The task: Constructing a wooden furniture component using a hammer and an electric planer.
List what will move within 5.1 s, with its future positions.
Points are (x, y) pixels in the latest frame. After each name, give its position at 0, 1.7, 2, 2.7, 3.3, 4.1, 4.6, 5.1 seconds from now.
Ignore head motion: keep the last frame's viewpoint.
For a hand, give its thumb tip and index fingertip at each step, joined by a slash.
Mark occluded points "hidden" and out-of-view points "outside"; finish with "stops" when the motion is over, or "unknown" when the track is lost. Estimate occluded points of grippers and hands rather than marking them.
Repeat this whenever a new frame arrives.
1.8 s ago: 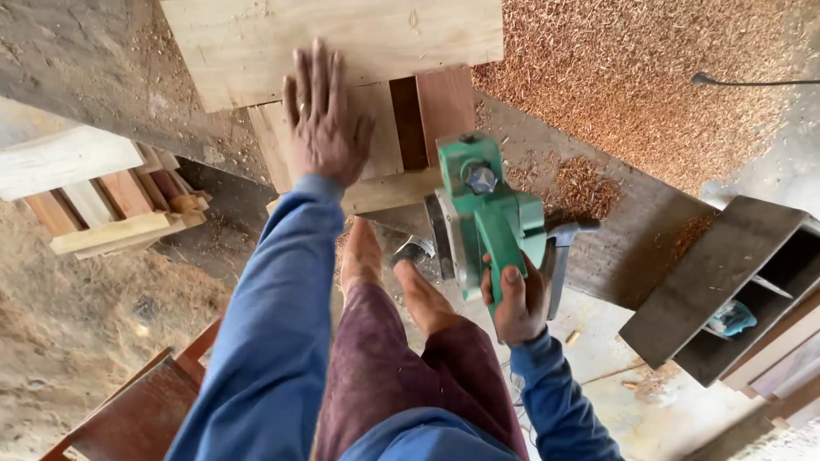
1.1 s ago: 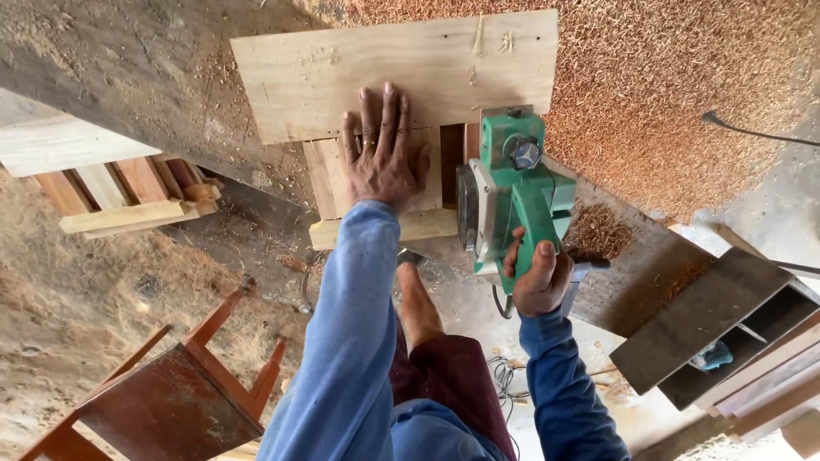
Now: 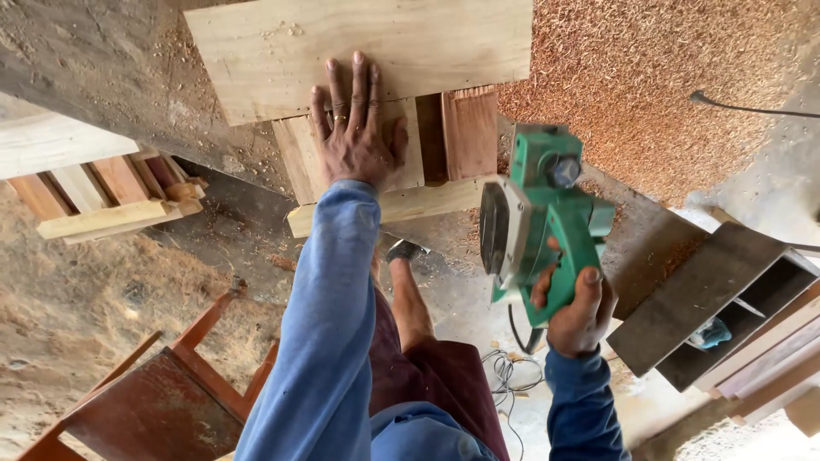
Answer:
green electric planer: (546, 220) (537, 348) (502, 323) (371, 243) (334, 173) (370, 222) (331, 141) (333, 169)
slatted wooden furniture panel: (365, 96) (357, 93) (394, 95) (450, 142) (442, 150) (442, 145) (445, 145) (449, 145)
left hand: (399, 120)/(371, 62) (241, 151)/(228, 124) (280, 216)/(306, 206) (311, 208)/(340, 233) (308, 209)/(330, 235) (309, 207)/(336, 229) (318, 211)/(338, 235) (305, 229)/(349, 234)
right hand: (598, 266)/(552, 239) (535, 383)/(517, 351) (512, 374)/(500, 342) (388, 303)/(383, 282) (353, 209)/(353, 202) (390, 281)/(385, 267) (360, 188)/(364, 187) (361, 224)/(360, 216)

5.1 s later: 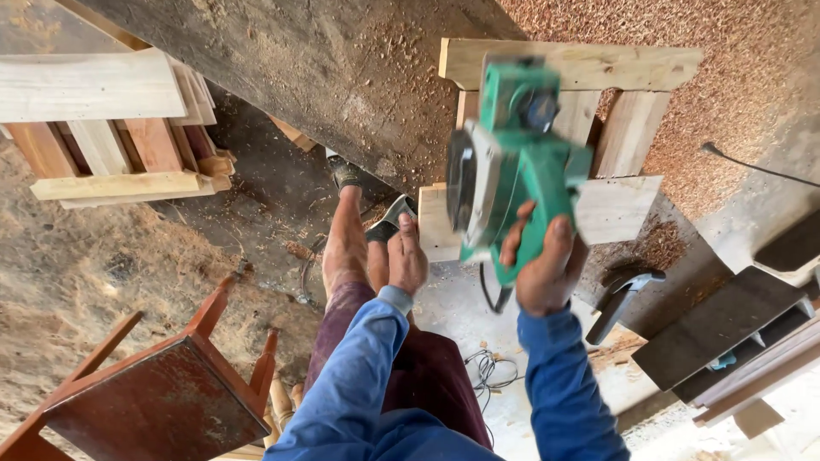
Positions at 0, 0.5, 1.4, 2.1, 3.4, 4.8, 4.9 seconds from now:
green electric planer: (518, 164) (500, 189) (493, 216) (502, 117) (509, 110) (525, 122) (516, 150)
left hand: (402, 217)/(431, 225) (412, 223)/(430, 236) (415, 223)/(430, 245) (412, 223)/(427, 243) (418, 225)/(432, 244) (419, 223)/(433, 234) (425, 220)/(435, 240)
right hand: (567, 220)/(523, 211) (543, 247)/(507, 236) (534, 280)/(503, 264) (566, 137)/(521, 138) (582, 133)/(532, 137) (589, 147)/(543, 148) (573, 202)/(531, 195)

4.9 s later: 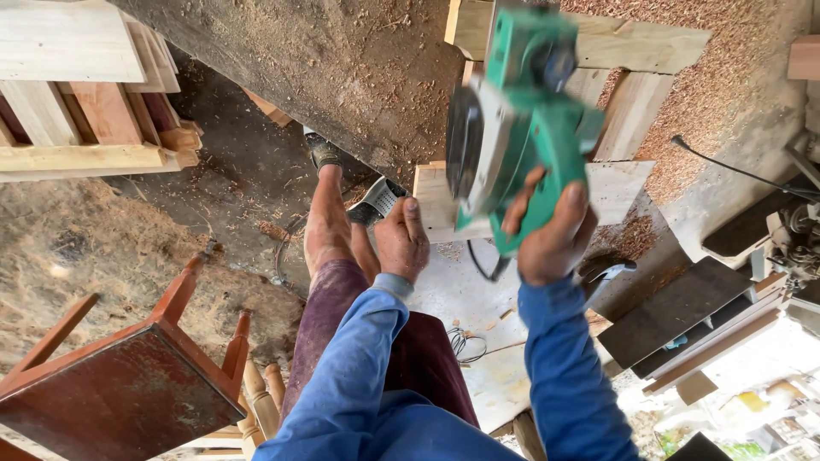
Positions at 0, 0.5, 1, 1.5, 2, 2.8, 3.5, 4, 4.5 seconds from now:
green electric planer: (523, 125) (519, 177) (541, 100) (521, 171) (537, 109) (550, 91) (518, 196) (550, 88) (493, 188)
right hand: (581, 186)/(531, 177) (562, 240)/(521, 226) (602, 140)/(546, 138) (565, 233)/(522, 219) (599, 154)/(547, 149) (623, 127)/(564, 128) (561, 257)/(524, 241) (630, 121)/(568, 119) (537, 252)/(502, 235)

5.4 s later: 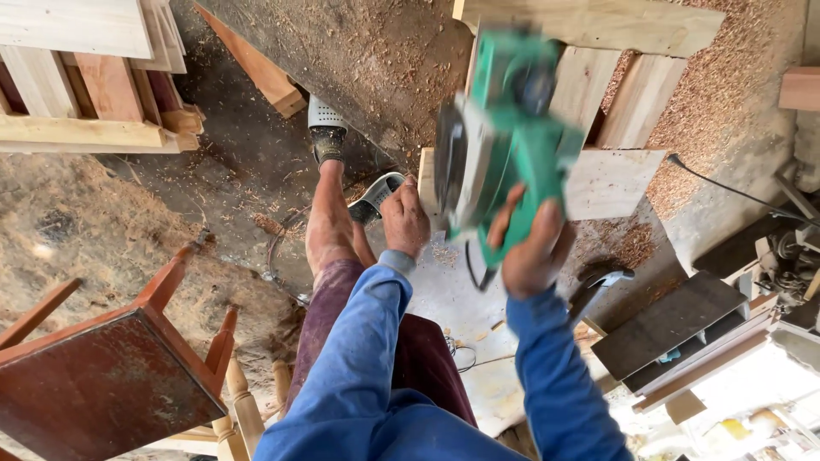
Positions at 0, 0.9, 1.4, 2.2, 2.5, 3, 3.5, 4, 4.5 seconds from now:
green electric planer: (510, 138) (537, 63) (512, 144) (517, 194) (541, 104) (523, 143) (554, 37) (494, 166) (512, 44)
right hand: (559, 202)/(516, 190) (608, 91)/(550, 90) (561, 210)/(519, 196) (556, 259)/(518, 242) (603, 161)/(551, 156) (570, 204)/(524, 193) (638, 62)/(567, 72) (537, 223)/(498, 213) (578, 70)/(526, 78)

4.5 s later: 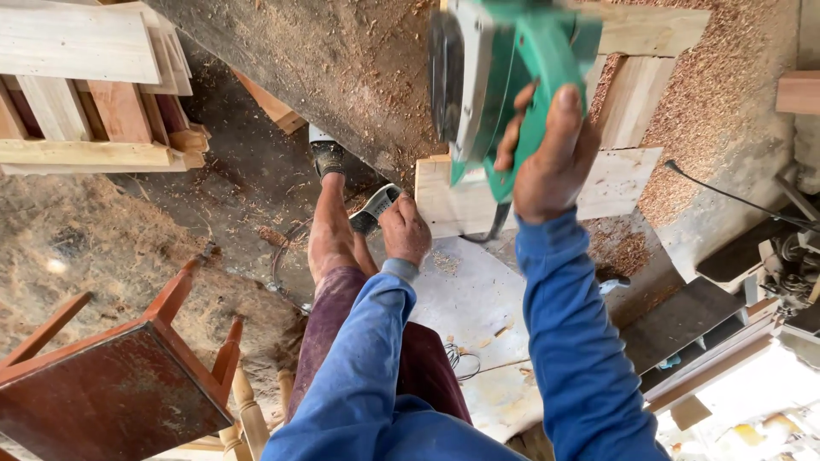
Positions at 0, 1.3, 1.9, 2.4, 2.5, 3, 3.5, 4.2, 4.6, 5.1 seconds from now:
green electric planer: (512, 69) (495, 177) (510, 97) (506, 175) (502, 197) (523, 88) (505, 152) (483, 159) (488, 89) (490, 146)
left hand: (405, 193)/(413, 212) (408, 190)/(419, 210) (418, 206)/(418, 208) (410, 199)/(419, 213) stops
right hand: (576, 96)/(526, 99) (535, 235)/(501, 226) (567, 146)/(519, 143) (554, 231)/(516, 219) (547, 257)/(512, 241) (591, 128)/(541, 133) (557, 196)/(516, 192) (530, 206)/(495, 201) (544, 129)/(503, 136) (539, 192)/(503, 186)

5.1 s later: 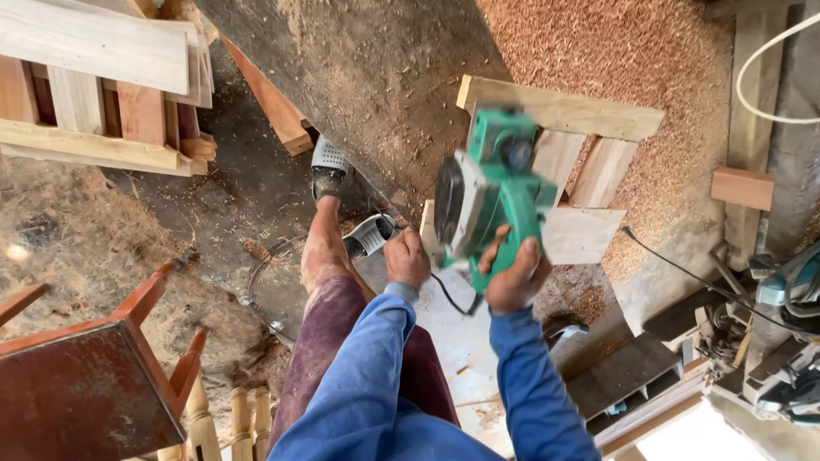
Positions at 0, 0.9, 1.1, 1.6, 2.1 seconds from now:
green electric planer: (497, 195) (502, 191) (524, 115) (568, 270) (515, 325)
left hand: (410, 229)/(417, 244) (413, 230)/(417, 249) (413, 228)/(417, 245) (430, 219)/(414, 209) (498, 186)/(508, 98)
right hand: (536, 239)/(502, 230) (541, 234)/(507, 226) (585, 142)/(536, 143) (619, 325)/(581, 286) (546, 376)/(518, 342)

